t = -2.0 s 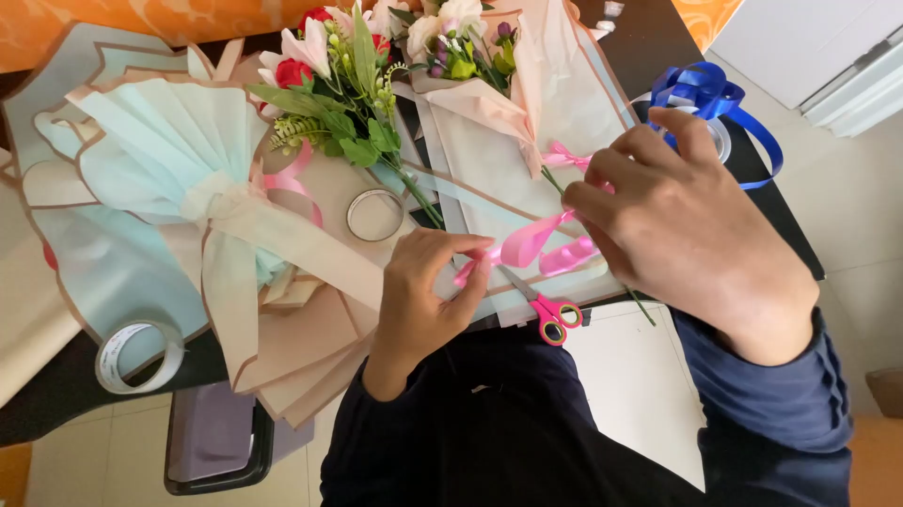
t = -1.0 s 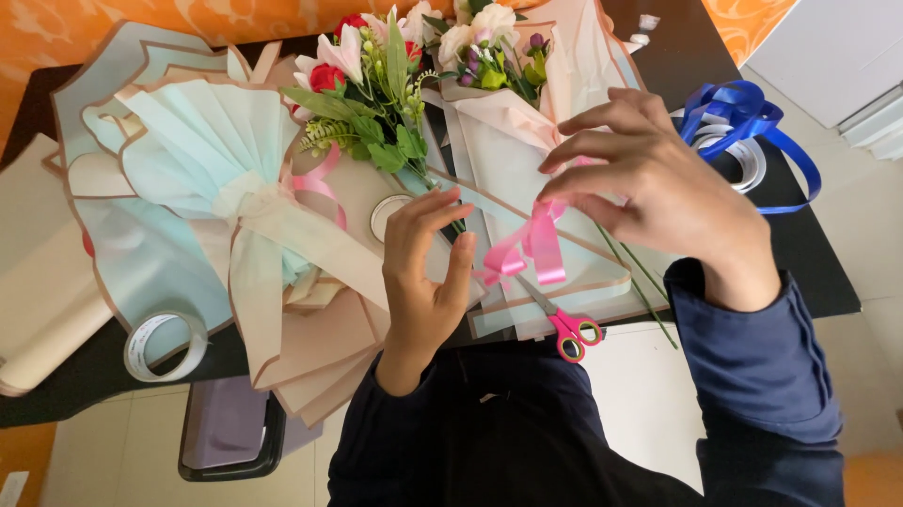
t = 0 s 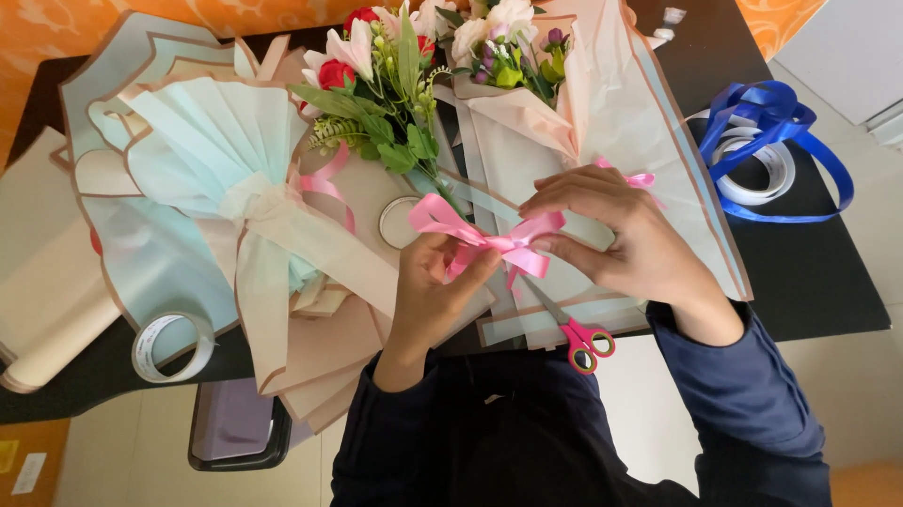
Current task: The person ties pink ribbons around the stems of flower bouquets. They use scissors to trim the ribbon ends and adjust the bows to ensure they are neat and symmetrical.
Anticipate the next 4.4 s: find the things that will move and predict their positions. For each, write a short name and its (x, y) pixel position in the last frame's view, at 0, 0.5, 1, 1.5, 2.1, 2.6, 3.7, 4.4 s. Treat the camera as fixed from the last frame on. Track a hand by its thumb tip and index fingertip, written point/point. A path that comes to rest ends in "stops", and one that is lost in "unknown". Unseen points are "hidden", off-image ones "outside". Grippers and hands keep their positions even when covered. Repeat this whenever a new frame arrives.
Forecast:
large pink ribbon bow with curled tails: (497, 242) (482, 224) (475, 214) (468, 208) (469, 201) (501, 216) (467, 208) (422, 179)
left hand: (500, 251)/(492, 250) (476, 233)/(472, 222) (475, 223)/(467, 212) (467, 216)/(458, 209) (464, 211)/(460, 206) (496, 237)/(488, 223) (474, 213)/(461, 202) (425, 182)/(412, 170)
right hand: (534, 243)/(523, 222) (530, 258)/(526, 227) (537, 254)/(516, 231) (536, 283)/(517, 246) (562, 286)/(545, 279) (536, 228)/(532, 207) (560, 269)/(561, 279) (584, 325)/(575, 321)

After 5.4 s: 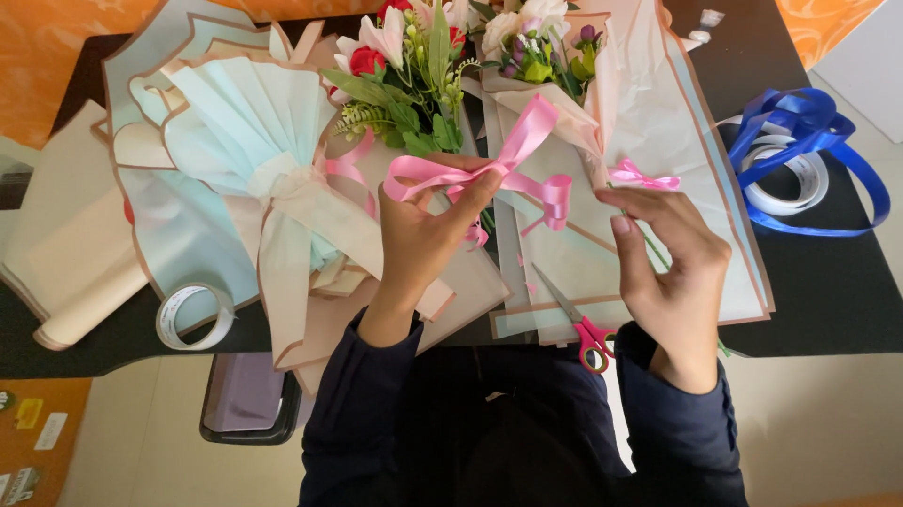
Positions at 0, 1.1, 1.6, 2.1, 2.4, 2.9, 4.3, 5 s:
large pink ribbon bow with curled tails: (494, 170) (507, 169) (492, 158) (492, 150) (494, 154) (487, 149) (531, 167) (526, 177)
left hand: (495, 176)/(489, 179) (497, 174)/(506, 175) (478, 159)/(494, 164) (476, 154)/(489, 158) (481, 154)/(494, 164) (471, 154)/(481, 165) (500, 188)/(501, 153) (522, 191)/(519, 176)
right hand: (621, 214)/(602, 197) (554, 230)/(570, 153) (547, 260)/(541, 210) (558, 275)/(572, 208) (525, 254)/(558, 188) (548, 243)/(534, 235) (538, 167)/(541, 167) (534, 183)/(539, 161)

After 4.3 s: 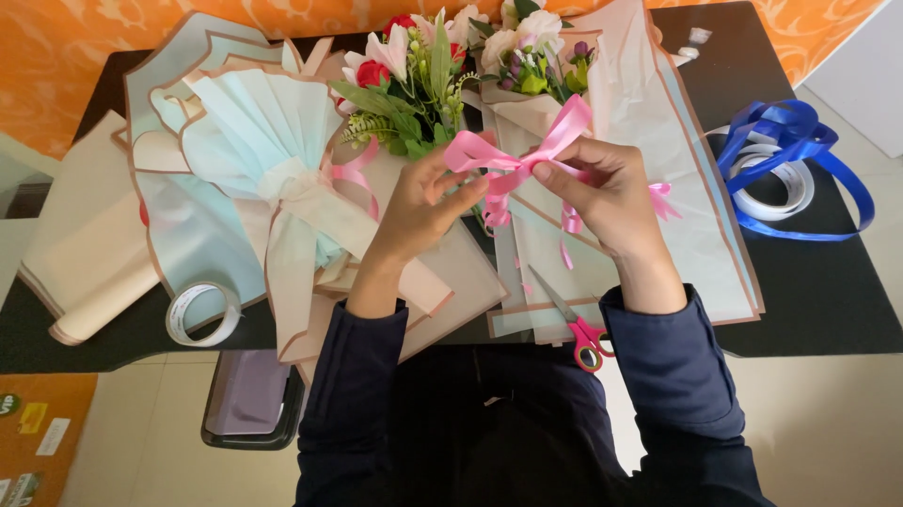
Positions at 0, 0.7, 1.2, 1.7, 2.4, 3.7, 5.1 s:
large pink ribbon bow with curled tails: (522, 166) (518, 176) (514, 184) (511, 182) (506, 185) (505, 187) (509, 194)
left hand: (493, 186)/(495, 154) (514, 188)/(511, 175) (502, 196)/(498, 185) (508, 195)/(496, 189) (513, 202)/(499, 177) (503, 189)/(495, 177) (503, 206)/(499, 196)
right hand: (529, 166)/(531, 167) (525, 182)/(530, 161) (526, 169)/(531, 168) (518, 201)/(521, 189) (513, 197)/(517, 188) (514, 200)/(518, 199) (512, 183)/(514, 186)

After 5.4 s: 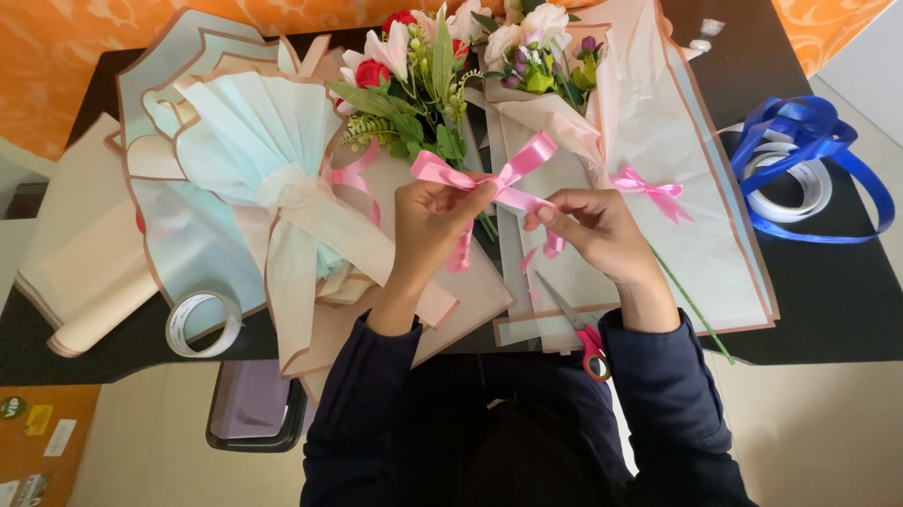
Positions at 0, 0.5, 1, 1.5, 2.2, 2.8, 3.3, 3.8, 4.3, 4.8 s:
large pink ribbon bow with curled tails: (497, 184) (475, 173) (475, 179) (487, 171) (493, 154) (498, 158) (458, 137) (457, 134) (539, 240) (562, 268)
pink-handled scissors: (584, 332) (584, 332) (578, 335) (579, 296) (603, 303) (569, 308) (596, 306) (592, 264) (653, 305) (660, 284)
left hand: (498, 186)/(493, 179) (474, 179)/(469, 173) (481, 182)/(474, 174) (491, 175)/(483, 165) (497, 155)/(491, 151) (500, 162)/(491, 154) (456, 139)/(448, 129) (458, 136)/(449, 127) (541, 240)/(535, 229) (559, 265)/(558, 261)
right hand: (538, 212)/(528, 224) (575, 284)/(560, 264) (559, 316)/(565, 300) (568, 292)/(575, 281) (596, 301)/(595, 293) (552, 254)/(531, 263) (614, 246)/(561, 248) (568, 260)/(563, 247) (684, 268)/(616, 243) (607, 273)/(608, 277)

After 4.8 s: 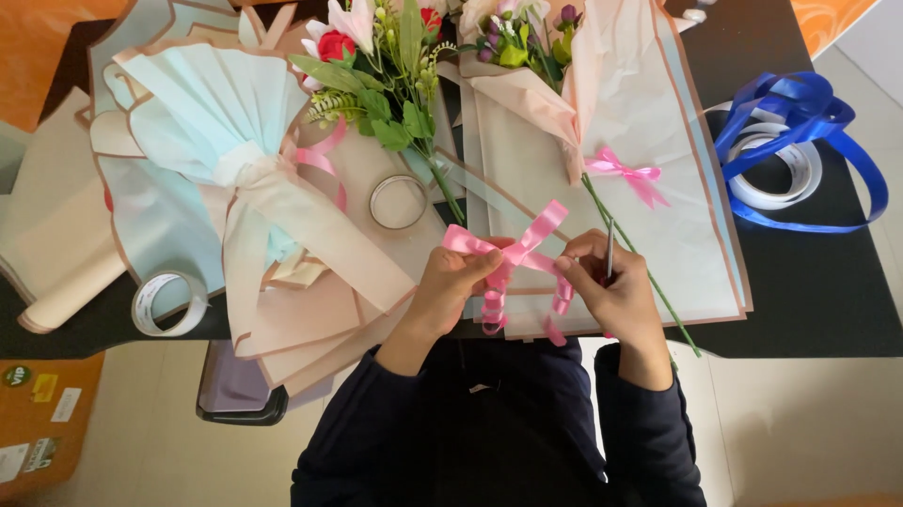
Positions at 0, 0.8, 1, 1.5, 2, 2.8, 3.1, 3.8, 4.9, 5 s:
large pink ribbon bow with curled tails: (514, 255) (496, 224) (490, 245) (514, 350) (503, 344) (490, 312) (495, 315) (495, 315) (459, 336) (459, 330)
pink-handled scissors: (610, 275) (607, 326) (602, 328) (563, 366) (550, 359) (524, 346) (520, 333) (527, 362) (602, 311) (632, 304)
left hand: (507, 252)/(511, 247) (490, 233)/(490, 218) (486, 258)/(490, 251) (498, 349)/(511, 353) (490, 392)/(505, 344) (499, 308)/(487, 318) (503, 314)/(493, 318) (506, 317)/(500, 315) (480, 336)/(483, 349) (381, 361)/(431, 342)
right hand: (561, 261)/(562, 265) (584, 300)/(569, 287) (571, 310)/(558, 297) (536, 331)/(521, 338) (519, 333)/(508, 340) (527, 355)/(523, 335) (522, 338)/(502, 311) (520, 335)/(497, 311) (602, 290)/(596, 254) (637, 279)/(636, 243)

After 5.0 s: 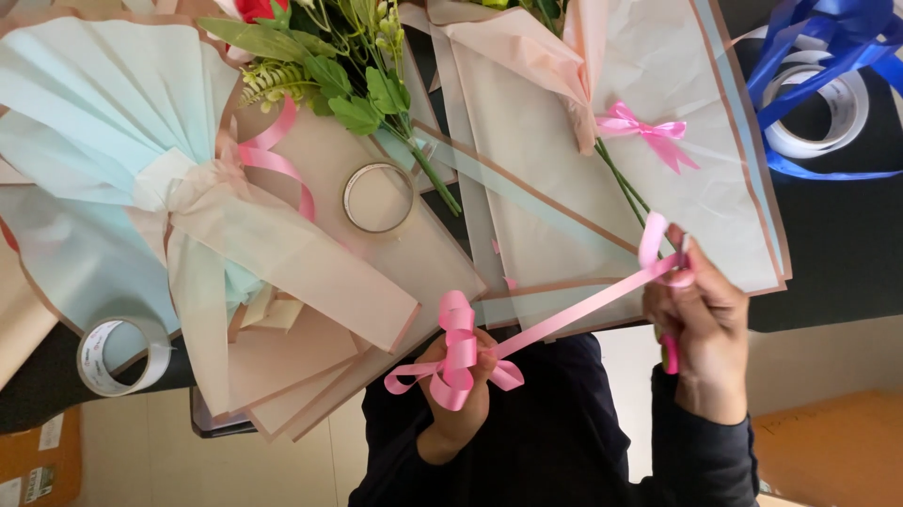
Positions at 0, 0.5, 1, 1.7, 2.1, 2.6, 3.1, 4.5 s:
large pink ribbon bow with curled tails: (473, 352) (430, 352) (479, 320) (469, 304) (485, 295) (497, 275) (519, 291) (508, 313)
pink-handled scissors: (674, 307) (814, 342) (612, 344) (613, 305) (536, 386) (549, 367) (561, 350) (608, 329)
left hand: (385, 384)/(442, 368) (431, 363)/(471, 356) (495, 307)/(496, 327) (485, 292)/(481, 301) (501, 289)/(492, 294) (513, 277)/(510, 302) (543, 302)/(529, 296) (520, 310)/(512, 322)
right hand: (678, 276)/(675, 234) (902, 272)/(854, 319) (564, 350)/(562, 331) (560, 310)/(559, 281) (544, 391)/(520, 354) (544, 349)/(532, 285) (557, 318)/(530, 270) (598, 314)/(595, 265)

